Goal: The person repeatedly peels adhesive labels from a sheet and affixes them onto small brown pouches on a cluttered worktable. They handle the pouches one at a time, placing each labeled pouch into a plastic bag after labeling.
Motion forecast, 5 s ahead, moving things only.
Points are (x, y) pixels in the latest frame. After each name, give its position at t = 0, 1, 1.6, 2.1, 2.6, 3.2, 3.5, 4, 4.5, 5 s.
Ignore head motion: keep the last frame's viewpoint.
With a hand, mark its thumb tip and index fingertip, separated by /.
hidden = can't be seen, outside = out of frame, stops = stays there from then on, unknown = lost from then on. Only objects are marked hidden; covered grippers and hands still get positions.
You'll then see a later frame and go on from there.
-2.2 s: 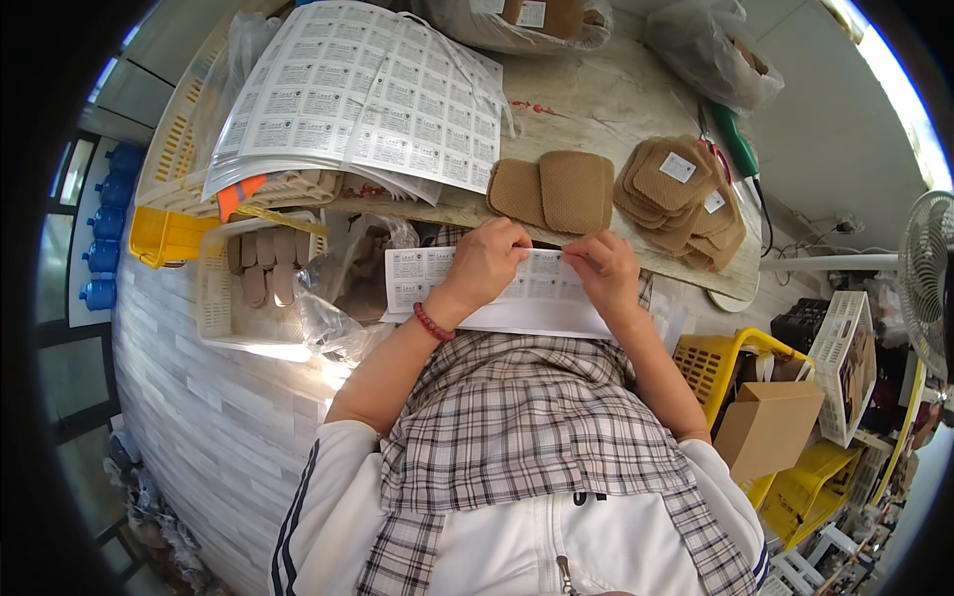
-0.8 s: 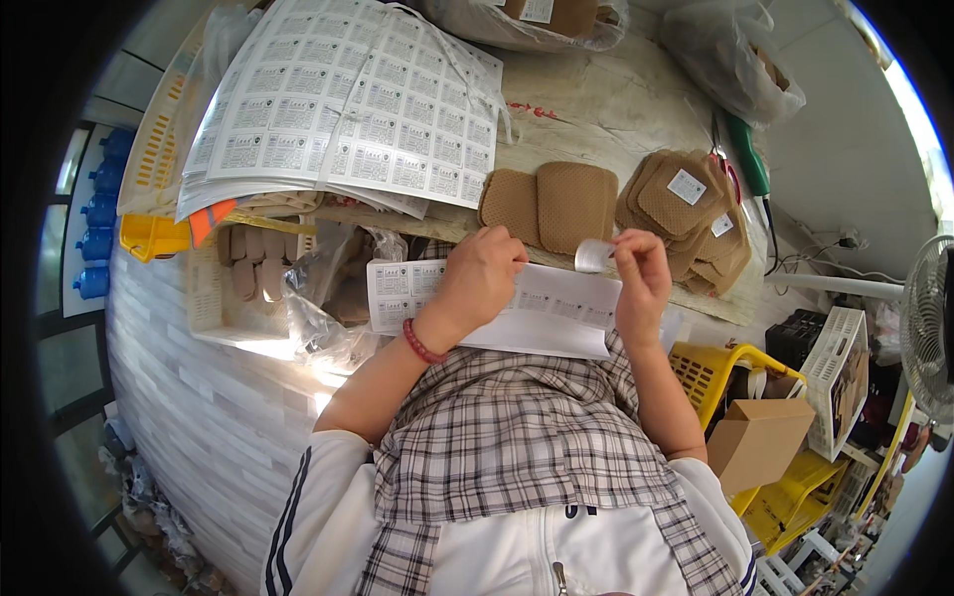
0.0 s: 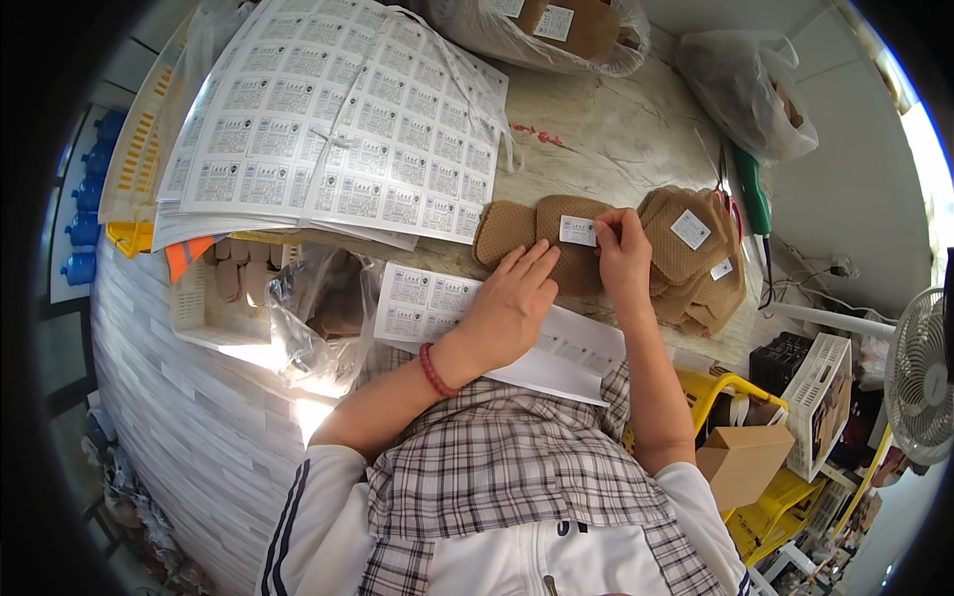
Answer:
folded white label sheet: (504, 331) (503, 332) (506, 335) (514, 338) (515, 351) (507, 352) (515, 346) (522, 338) stops
brown fabric pouch: (574, 243) (571, 244) (576, 244) (673, 245) stops
small white adhesive label: (578, 231) (571, 236) (574, 233) (684, 234) stops
small white adhesive label: hidden hidden hidden hidden (528, 322) (525, 333) (597, 261) (577, 231) stops
left hand: (537, 298)/(540, 294) (543, 297)/(542, 294) (539, 297)/(538, 296) (540, 293)/(540, 292) (516, 311)/(511, 300) (505, 313)/(505, 305) (522, 306)/(519, 302) (541, 297)/(536, 291) (542, 293)/(539, 294) (540, 292)/(544, 286)
right hand: (599, 225)/(602, 224) (589, 229)/(593, 219) (600, 220)/(605, 216) (712, 239)/(728, 221) (555, 315)/(559, 310) (551, 340)/(555, 341) (621, 259)/(621, 262) (597, 223)/(600, 224) (596, 227)/(600, 224) (594, 230)/(604, 207)

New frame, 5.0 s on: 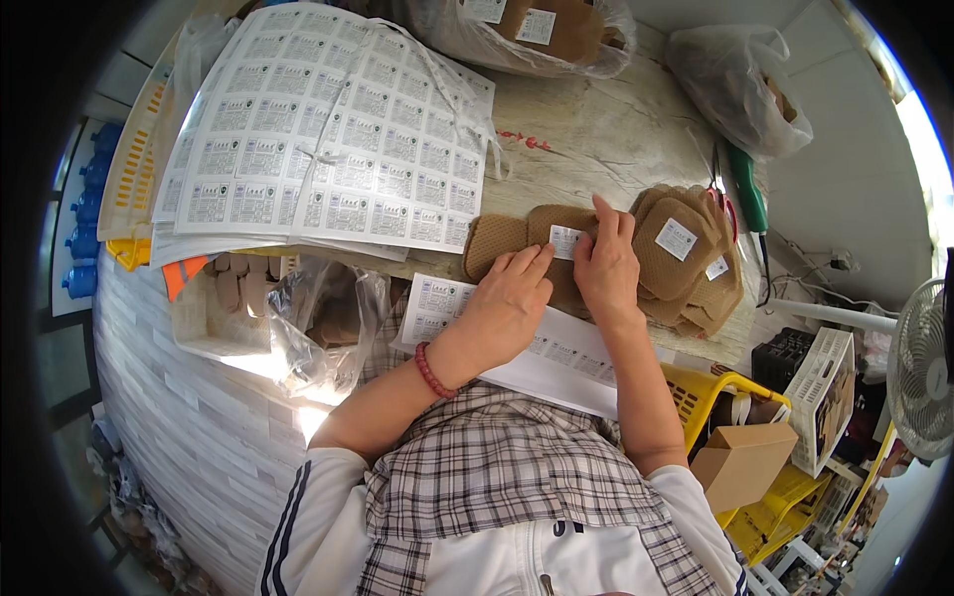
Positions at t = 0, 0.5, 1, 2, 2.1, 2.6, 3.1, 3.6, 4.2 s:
folded white label sheet: (516, 343) (527, 348) (535, 338) (531, 352) (523, 357) (513, 351) (520, 363) (520, 358) (511, 348)
brown fabric pouch: (563, 252) (567, 251) (671, 234) stops
brown fabric pouch: hidden hidden (576, 246) (581, 206) (549, 228) (530, 241) (516, 263) stops
small white adhesive label: (566, 241) (570, 238) (684, 221) stops
small white adhesive label: hidden hidden hidden hidden hidden hidden (495, 333) (498, 331) (544, 335)
left hand: (533, 298)/(536, 292) (535, 299)/(530, 297) (533, 293)/(531, 289) (527, 325)/(526, 319) (515, 337)/(516, 329) (484, 328)/(486, 313) (496, 329)/(495, 315) (491, 329)/(495, 315) (468, 322)/(470, 310)
right hand: (586, 234)/(595, 210) (597, 227)/(602, 224) (705, 223)/(724, 201) (606, 228)/(613, 239) (570, 238)/(584, 242) (557, 243)/(572, 213) (524, 328)/(524, 322) (522, 331)/(520, 330) (565, 323)/(568, 322)

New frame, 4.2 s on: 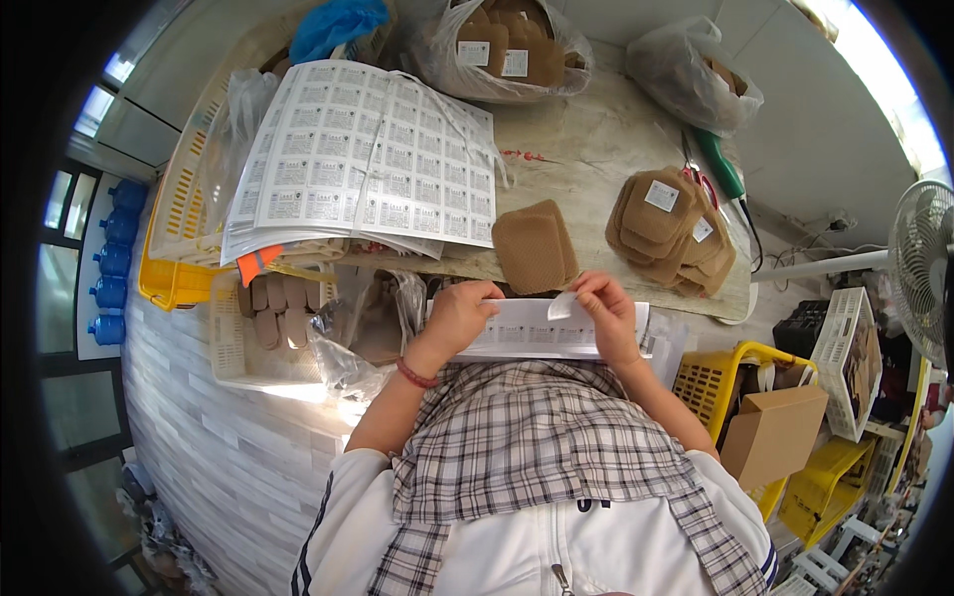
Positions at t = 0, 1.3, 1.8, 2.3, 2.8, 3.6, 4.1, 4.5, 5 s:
folded white label sheet: (537, 328) (538, 327) (538, 327) (550, 325) (556, 324) (556, 326) (575, 331) (565, 330) (555, 327)
brown fabric pouch: (531, 250) (531, 250) (531, 250) (531, 250) (530, 250) (532, 240) (665, 203) stops
brown fabric pouch: (523, 240) (523, 240) (523, 240) (523, 240) (523, 240) (523, 240) (523, 240) (556, 232) (550, 227)
small white adhesive label: (562, 307) (535, 244) (534, 244) (531, 243) (529, 243) (531, 229) (669, 191) stops
left hand: (497, 309)/(497, 299) (521, 300)/(522, 293) (519, 299)/(522, 294) (519, 299)/(519, 296) (521, 295)/(522, 290) (517, 299)/(517, 296) (523, 307)/(522, 299) (522, 306)/(523, 294) (491, 302)/(493, 289)
right hand: (578, 294)/(581, 293) (548, 230)/(550, 228) (545, 231)/(549, 228) (543, 231)/(548, 228) (541, 233)/(547, 227) (551, 217)/(560, 213) (688, 190)/(698, 174) (565, 257)/(572, 243) (537, 300)/(538, 291)

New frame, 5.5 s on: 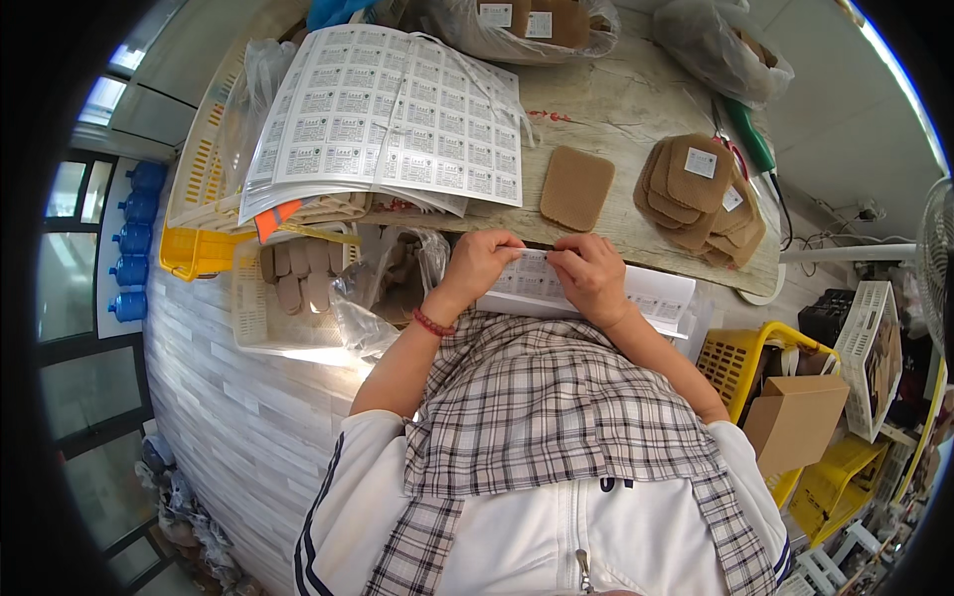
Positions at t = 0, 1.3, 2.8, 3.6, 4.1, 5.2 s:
folded white label sheet: (578, 289) (604, 280) (614, 286) (611, 291) (606, 291) (605, 298)
brown fabric pouch: (575, 188) (575, 188) (577, 190) (592, 168) (638, 179) (687, 179)
small white adhesive label: (532, 264) (583, 188) (577, 187) (597, 162) (639, 167) (690, 170)
left hand: (517, 253)/(519, 248) (556, 232)/(556, 227) (558, 232)/(558, 226) (553, 246)/(552, 240) (556, 245)/(556, 238) (520, 259)/(525, 252)
right hand: (559, 262)/(555, 258) (599, 181)/(602, 182) (596, 183)/(607, 160) (625, 163)/(627, 165) (663, 158)/(663, 159) (548, 264)/(549, 258)

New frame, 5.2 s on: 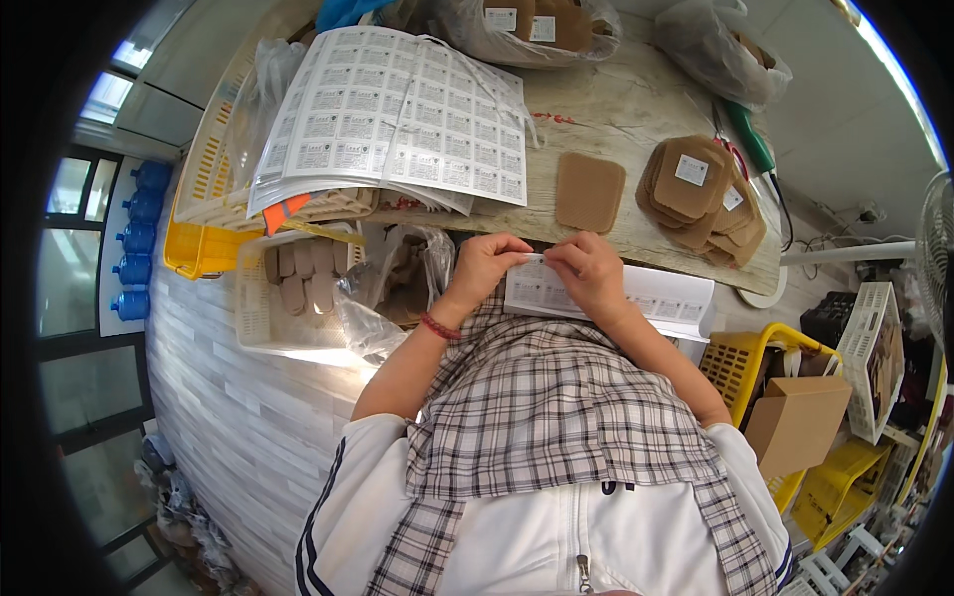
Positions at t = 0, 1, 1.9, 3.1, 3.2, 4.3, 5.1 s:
brown fabric pouch: (589, 192) (589, 192) (589, 192) (589, 190) (589, 189) (608, 179) (610, 204)
small white adhesive label: (526, 268) (536, 279) (593, 193) (589, 192) (588, 192) (610, 175) (611, 193)
left hand: (525, 258)/(529, 252) (533, 249)/(530, 250) (570, 232)/(580, 212) (570, 233)/(579, 215) (570, 233)/(579, 215) (567, 258)/(570, 238) (582, 195)/(582, 199)
right hand: (552, 263)/(553, 257) (564, 277)/(565, 274) (611, 184)/(613, 184) (607, 188)/(609, 184) (606, 188)/(609, 183) (630, 164)/(636, 163) (635, 171)/(638, 165)

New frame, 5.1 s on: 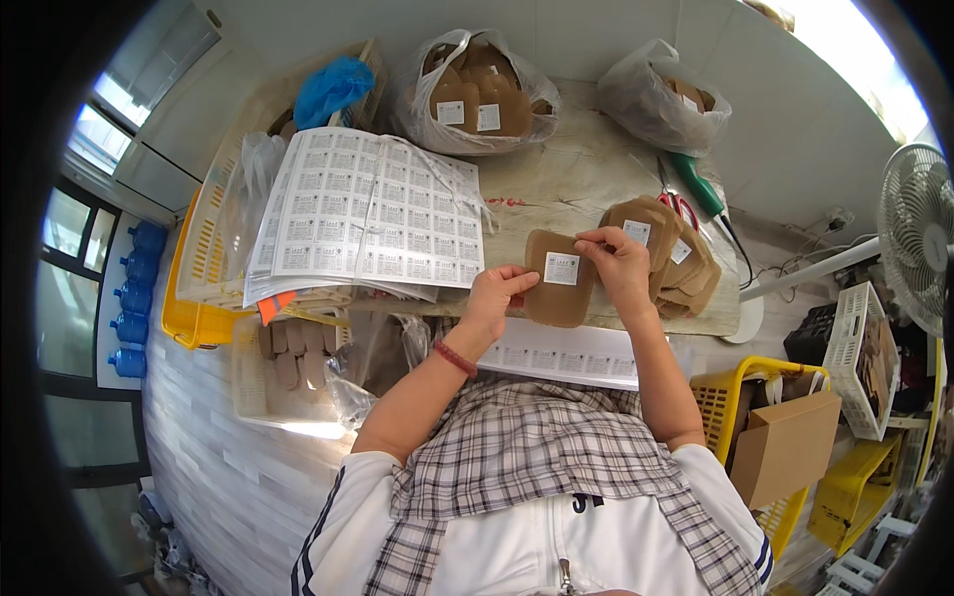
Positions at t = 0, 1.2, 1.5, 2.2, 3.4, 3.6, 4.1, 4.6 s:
folded white label sheet: (566, 355) (563, 358) (513, 359) (509, 359) (492, 371) (490, 372) (490, 367) (473, 357)
brown fabric pouch: (559, 279) (633, 242) stops
small white adhesive label: (560, 268) (640, 238) stops
left hand: (534, 273)/(535, 277) (477, 332)/(481, 322) (420, 335)/(423, 329) (482, 368)/(498, 320) (480, 363)/(482, 336) (481, 357)/(476, 340) (475, 350)/(471, 339) (528, 326)/(528, 319)
right hand: (580, 244)/(583, 238) (523, 321)/(523, 309) (583, 340)/(583, 316) (578, 369)/(574, 328) (597, 343)/(581, 329) (588, 345)/(583, 322) (562, 347)/(569, 332) (558, 327)/(558, 320)

